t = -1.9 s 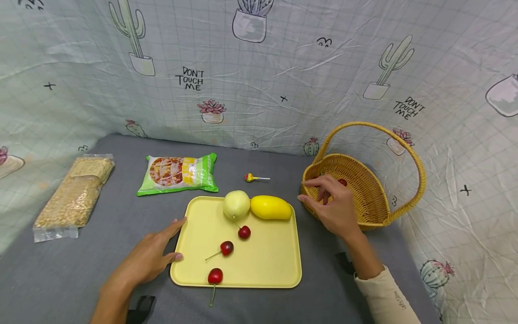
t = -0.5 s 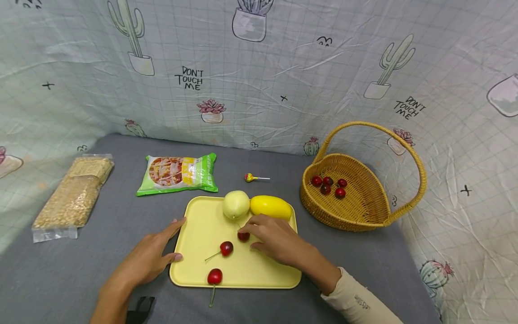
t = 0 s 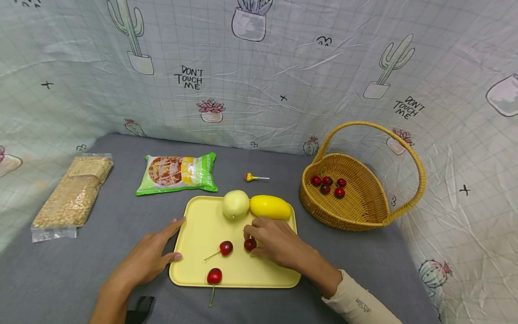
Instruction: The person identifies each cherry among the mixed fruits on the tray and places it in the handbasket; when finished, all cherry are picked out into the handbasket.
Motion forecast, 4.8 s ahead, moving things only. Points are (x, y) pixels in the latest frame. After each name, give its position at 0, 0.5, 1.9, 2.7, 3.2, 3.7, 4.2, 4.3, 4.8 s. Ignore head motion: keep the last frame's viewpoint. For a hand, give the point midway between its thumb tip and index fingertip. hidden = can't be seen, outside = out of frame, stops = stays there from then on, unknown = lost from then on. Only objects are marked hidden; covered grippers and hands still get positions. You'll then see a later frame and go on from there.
dark red cherry: (250, 244) (254, 237) (330, 180) (340, 190) (335, 197) stops
right hand: (248, 250) (252, 242) (329, 182) (338, 191) (334, 199) (335, 193) (331, 184) (324, 186) (281, 207)

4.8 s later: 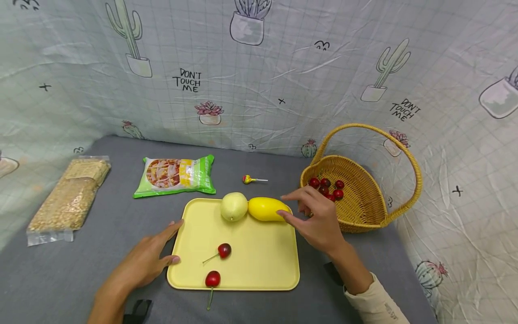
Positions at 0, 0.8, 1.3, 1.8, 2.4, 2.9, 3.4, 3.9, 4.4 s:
dark red cherry: (224, 250) (224, 250) (224, 255) (234, 252) (262, 222) (296, 194) (324, 183) (346, 181) (350, 189)
right hand: (280, 208) (229, 249) (223, 261) (233, 258) (259, 227) (294, 198) (323, 185) (344, 181) (348, 189)

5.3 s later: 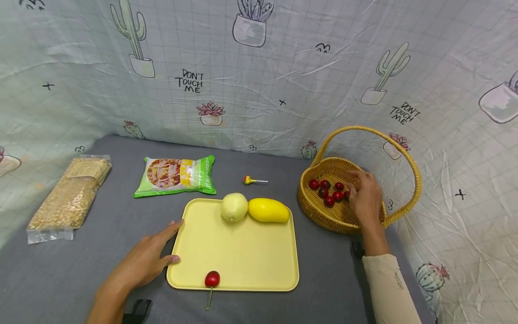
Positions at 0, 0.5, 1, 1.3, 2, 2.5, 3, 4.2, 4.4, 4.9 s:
bright red cherry with a long green stem: (212, 279) (212, 279) (212, 279) (212, 279) (212, 279) (217, 273) (222, 267) (298, 186) (310, 183) (335, 185)
right hand: (348, 177) (323, 180) (274, 207) (247, 232) (210, 285) (208, 288) (217, 271) (294, 189) (307, 186) (331, 184)

